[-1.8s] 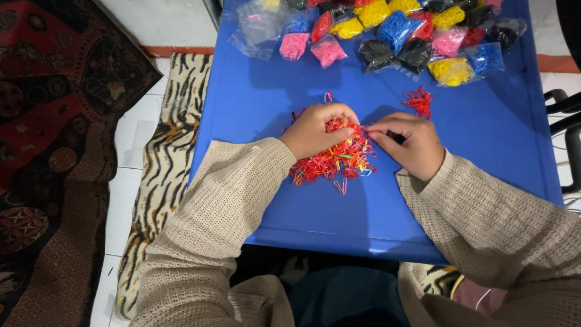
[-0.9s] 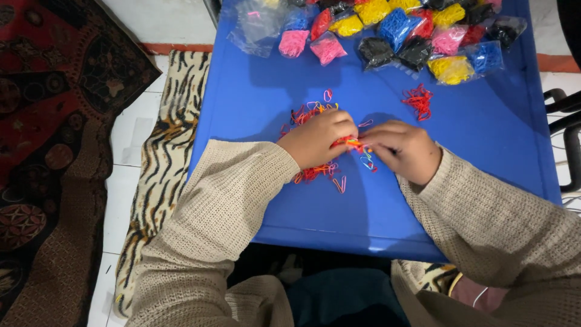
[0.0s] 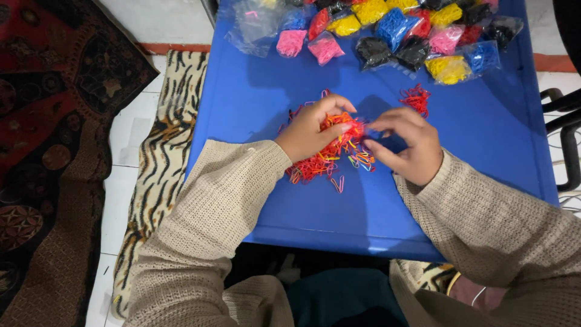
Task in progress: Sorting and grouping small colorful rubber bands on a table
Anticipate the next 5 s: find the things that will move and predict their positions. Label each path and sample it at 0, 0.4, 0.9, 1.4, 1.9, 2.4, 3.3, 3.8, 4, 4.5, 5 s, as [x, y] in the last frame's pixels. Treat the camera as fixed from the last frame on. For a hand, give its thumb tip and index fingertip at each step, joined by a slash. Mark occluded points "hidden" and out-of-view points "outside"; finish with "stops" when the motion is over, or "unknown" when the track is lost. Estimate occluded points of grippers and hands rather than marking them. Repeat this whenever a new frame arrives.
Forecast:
pile of mixed-color rubber bands: [330, 145] [330, 150] [333, 150] [333, 152] [334, 152] [336, 153] [333, 152] [333, 152] [333, 152] [334, 153] [321, 136]
small bunch of red rubber bands: hidden hidden [357, 132] [362, 139] [364, 134] [368, 129] [369, 129] [375, 128] [377, 127] [427, 80] hidden
left hand: [348, 127]/[353, 110] [356, 142]/[360, 117] [342, 126]/[350, 109] [357, 136]/[360, 135] [356, 137]/[357, 131] [355, 139]/[352, 131] [353, 125]/[355, 123] [371, 149]/[362, 135] [360, 139]/[358, 139] [338, 129]/[337, 123] [364, 181]/[380, 163]
right hand: [364, 141]/[368, 125] [359, 147]/[357, 136] [369, 133]/[363, 124] [370, 137]/[361, 124] [374, 132]/[364, 123] [374, 140]/[364, 120] [372, 135]/[366, 123] [380, 132]/[372, 121] [380, 132]/[373, 120] [437, 87]/[427, 75] [441, 89]/[426, 77]

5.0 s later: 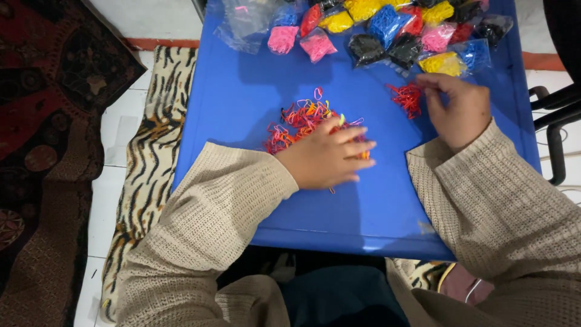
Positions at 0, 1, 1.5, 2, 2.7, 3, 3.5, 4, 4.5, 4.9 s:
small bunch of red rubber bands: hidden hidden [332, 135] [348, 128] [347, 132] [348, 129] [348, 130] [345, 137] stops
left hand: [358, 180]/[373, 162] [314, 184]/[322, 128] [327, 146]/[326, 136] [345, 149]/[351, 114] [339, 127]/[344, 126] [335, 124]/[341, 124] [344, 140]/[343, 130] [338, 133]/[341, 132] [340, 136]/[343, 135] [338, 130]/[341, 126]
right hand: [433, 87]/[418, 75] [348, 141]/[342, 131] [335, 136]/[332, 129] [345, 134]/[349, 131] [341, 143]/[345, 143] [345, 141]/[347, 140] [343, 141]/[346, 139] [347, 149]/[337, 138] [354, 134]/[343, 134] [359, 133]/[342, 129]

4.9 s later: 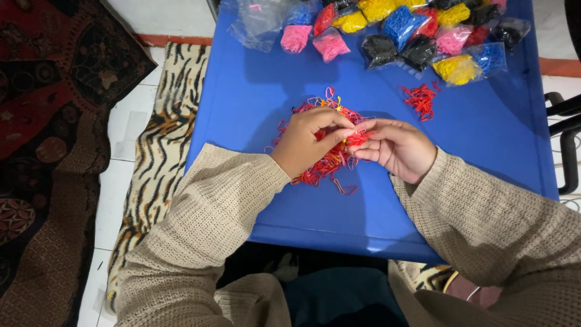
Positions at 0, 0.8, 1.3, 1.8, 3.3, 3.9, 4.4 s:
small bunch of red rubber bands: [357, 139] [358, 142] [356, 140] [356, 139] [356, 137] [403, 105] hidden
left hand: [351, 130]/[354, 127] [351, 135]/[355, 133] [350, 137]/[353, 125] [351, 135]/[352, 131] [350, 133]/[351, 129] [322, 110]/[330, 111] [360, 178]/[375, 172]
right hand: [370, 134]/[353, 130] [360, 142]/[353, 135] [362, 141]/[354, 133] [364, 136]/[353, 131] [364, 139]/[357, 132] [410, 105]/[402, 96] [427, 99]/[418, 92]

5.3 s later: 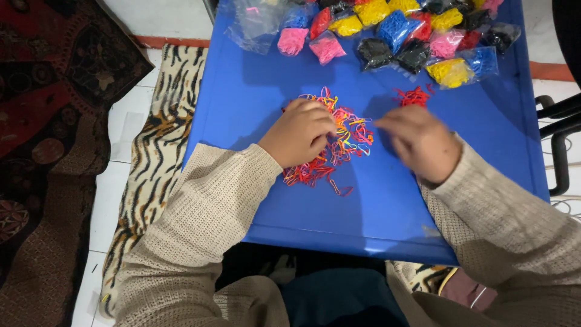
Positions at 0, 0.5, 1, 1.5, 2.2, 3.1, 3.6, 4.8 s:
pile of mixed-color rubber bands: [330, 140] [316, 128] [316, 128] [316, 128] [316, 128] [316, 128] [315, 129] [310, 131]
left hand: [324, 134]/[331, 135] [355, 189]/[362, 160] [355, 170]/[361, 149] [353, 163]/[357, 145] [351, 161]/[365, 149] [349, 170]/[360, 156] [337, 157]/[343, 147] [335, 185]/[353, 123]
right hand: [391, 130]/[373, 122] [366, 135]/[367, 132] [369, 136]/[369, 130] [372, 131]/[371, 120] [378, 138]/[364, 132] [385, 144]/[363, 126] [384, 170]/[350, 156] [365, 195]/[372, 137]

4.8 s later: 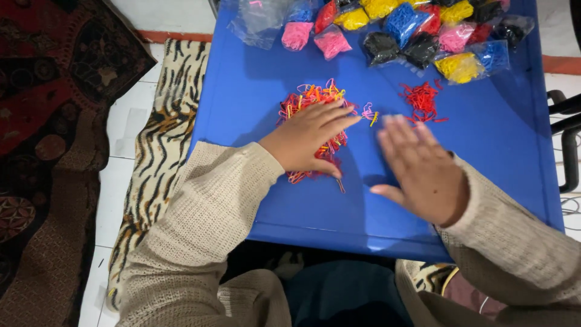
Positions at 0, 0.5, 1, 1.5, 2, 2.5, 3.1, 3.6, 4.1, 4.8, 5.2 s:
left hand: [340, 182]/[359, 119] [326, 178]/[350, 128] [335, 174]/[354, 118] [334, 145]/[345, 111] [326, 137]/[352, 117] [330, 142]/[357, 132] [320, 115]/[324, 107] [327, 133]/[333, 130] [316, 137]/[322, 123] [336, 155]/[353, 144] [336, 155]/[358, 133]
right hand: [371, 192]/[379, 133] [350, 213]/[347, 159] [343, 219]/[332, 169] [375, 177]/[377, 148] [350, 217]/[338, 168] [379, 178]/[391, 120] [386, 165]/[392, 108] [345, 181]/[341, 139] [348, 187]/[346, 170] [360, 187]/[340, 173] [368, 191]/[351, 171]

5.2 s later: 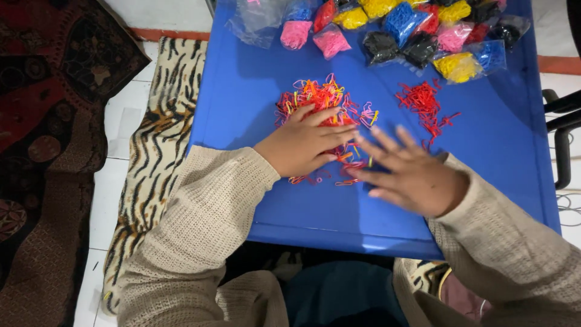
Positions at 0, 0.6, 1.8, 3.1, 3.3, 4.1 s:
left hand: [335, 155]/[358, 134] [355, 175]/[364, 154] [353, 165]/[356, 147] [361, 137]/[358, 109] [355, 149]/[366, 132] [353, 164]/[364, 151]
right hand: [368, 191]/[352, 172] [398, 146]/[386, 140] [409, 131]/[407, 108] [365, 146]/[372, 108] [367, 139]/[373, 104] [389, 139]/[387, 123]

